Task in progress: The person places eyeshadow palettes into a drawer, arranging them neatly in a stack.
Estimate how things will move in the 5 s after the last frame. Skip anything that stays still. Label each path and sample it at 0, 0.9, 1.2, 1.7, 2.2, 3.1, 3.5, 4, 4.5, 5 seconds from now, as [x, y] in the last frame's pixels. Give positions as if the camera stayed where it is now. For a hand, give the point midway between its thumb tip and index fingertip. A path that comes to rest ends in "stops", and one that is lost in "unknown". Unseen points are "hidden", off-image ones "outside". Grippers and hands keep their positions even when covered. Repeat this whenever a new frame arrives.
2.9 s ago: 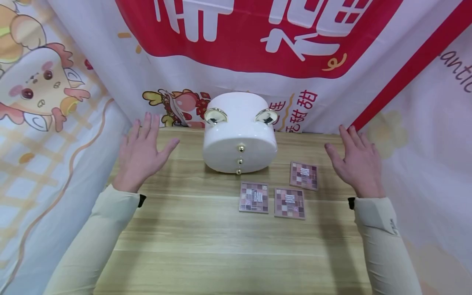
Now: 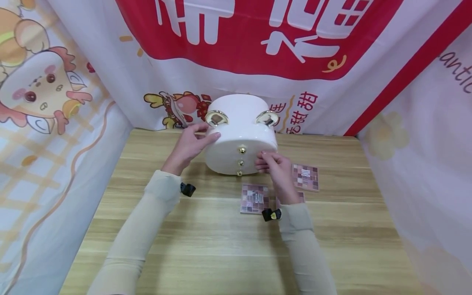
white drawer with gold knob: [241, 148] [241, 148] [241, 149] [242, 153] [242, 159] [243, 167] stops
right hand: [256, 154] [239, 151] [238, 153] [238, 162] [239, 172] [241, 190] [241, 193] [240, 196] [248, 197] [259, 199]

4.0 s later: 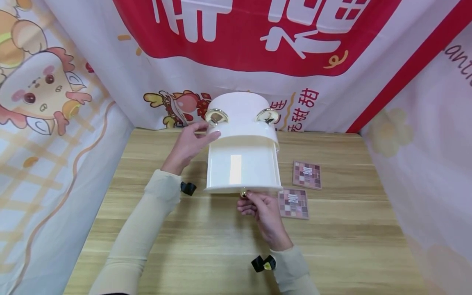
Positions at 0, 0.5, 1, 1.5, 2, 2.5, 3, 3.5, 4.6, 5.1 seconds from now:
pink square eyeshadow palette: [293, 203] [293, 203] [293, 203] [293, 203] [293, 203] [293, 203] [292, 204] [292, 204] [300, 201] [310, 193]
right hand: [240, 195] [248, 196] [260, 198] [274, 202] [285, 200] [293, 201] [296, 203] [297, 204] [307, 200] [319, 195]

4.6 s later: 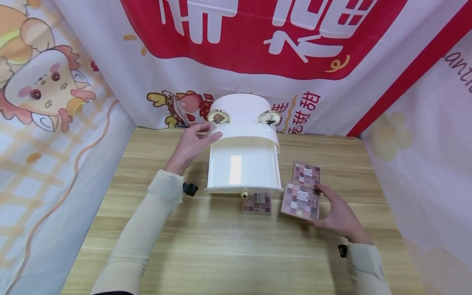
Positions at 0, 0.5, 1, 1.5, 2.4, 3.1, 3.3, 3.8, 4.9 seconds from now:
pink square eyeshadow palette: [301, 202] [311, 194] [309, 183] [295, 174] [268, 163] [251, 164] [248, 164] [243, 163] [241, 163]
right hand: [307, 202] [319, 197] [317, 187] [304, 176] [276, 163] [260, 163] [257, 162] [253, 161] [249, 163]

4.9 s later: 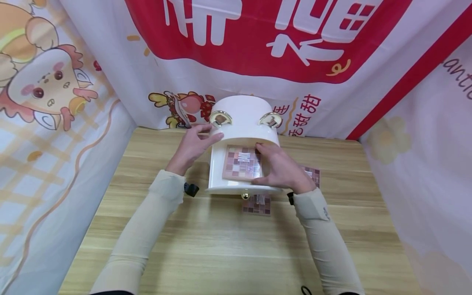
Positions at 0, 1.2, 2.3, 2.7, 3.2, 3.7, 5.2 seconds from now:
pink square eyeshadow palette: [257, 200] [257, 200] [257, 200] [257, 200] [257, 200] [258, 201] [269, 198]
right hand: [250, 164] [271, 167] [277, 189] [269, 198] [260, 201] [259, 200] [274, 197]

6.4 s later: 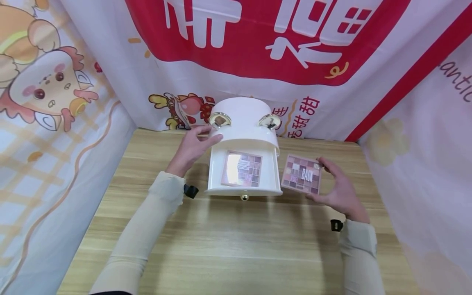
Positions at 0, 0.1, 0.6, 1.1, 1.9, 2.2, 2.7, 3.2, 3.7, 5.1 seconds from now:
pink square eyeshadow palette: [301, 175] [302, 173] [292, 165] [275, 162] [258, 165] [255, 166] [250, 165] [245, 166] stops
right hand: [308, 177] [309, 175] [299, 167] [282, 164] [266, 165] [262, 165] [258, 163] [254, 163] [254, 164] [286, 172]

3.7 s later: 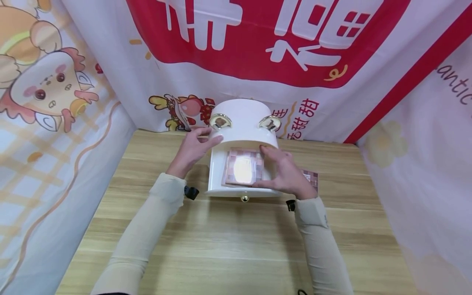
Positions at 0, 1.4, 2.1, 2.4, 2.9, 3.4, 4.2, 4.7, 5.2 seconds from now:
right hand: [254, 165] [286, 173] [299, 177] [302, 180] [304, 182] [305, 182] [306, 183] [309, 181] [312, 178]

